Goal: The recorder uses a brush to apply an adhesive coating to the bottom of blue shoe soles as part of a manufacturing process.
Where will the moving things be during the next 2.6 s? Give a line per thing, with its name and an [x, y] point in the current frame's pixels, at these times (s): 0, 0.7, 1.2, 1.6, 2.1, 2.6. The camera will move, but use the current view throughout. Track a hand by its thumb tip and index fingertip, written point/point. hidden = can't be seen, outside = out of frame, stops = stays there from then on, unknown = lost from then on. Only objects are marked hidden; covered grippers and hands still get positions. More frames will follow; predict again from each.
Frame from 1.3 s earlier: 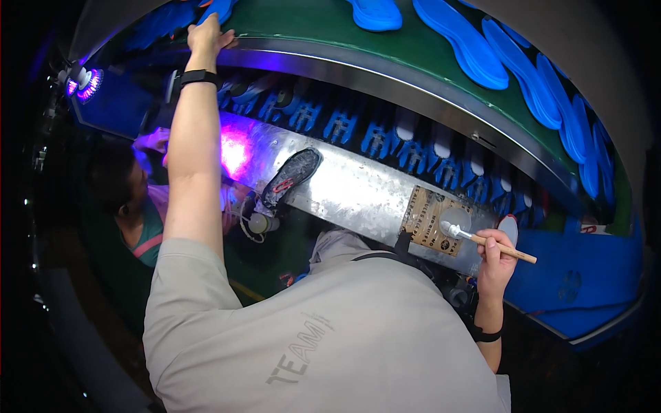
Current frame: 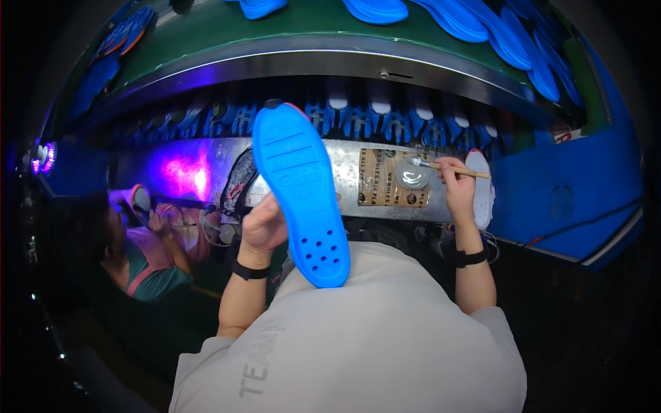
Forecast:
blue shoe sole: [302, 194] [328, 181] [340, 188] [334, 173] [325, 167] [281, 132]
wooden-handled glue brush: [450, 168] [418, 160] [436, 135] [430, 169] [429, 198] [459, 184]
left hand: [274, 198]/[316, 172] [309, 195]/[328, 162] [320, 201]/[341, 169] [321, 195]/[334, 148] [313, 190]/[323, 142] [245, 135]/[279, 110]
right hand: [442, 164]/[437, 164] [404, 158]/[393, 155] [423, 130]/[413, 128] [413, 171]/[404, 169] [413, 200]/[406, 199] [460, 183]/[448, 177]

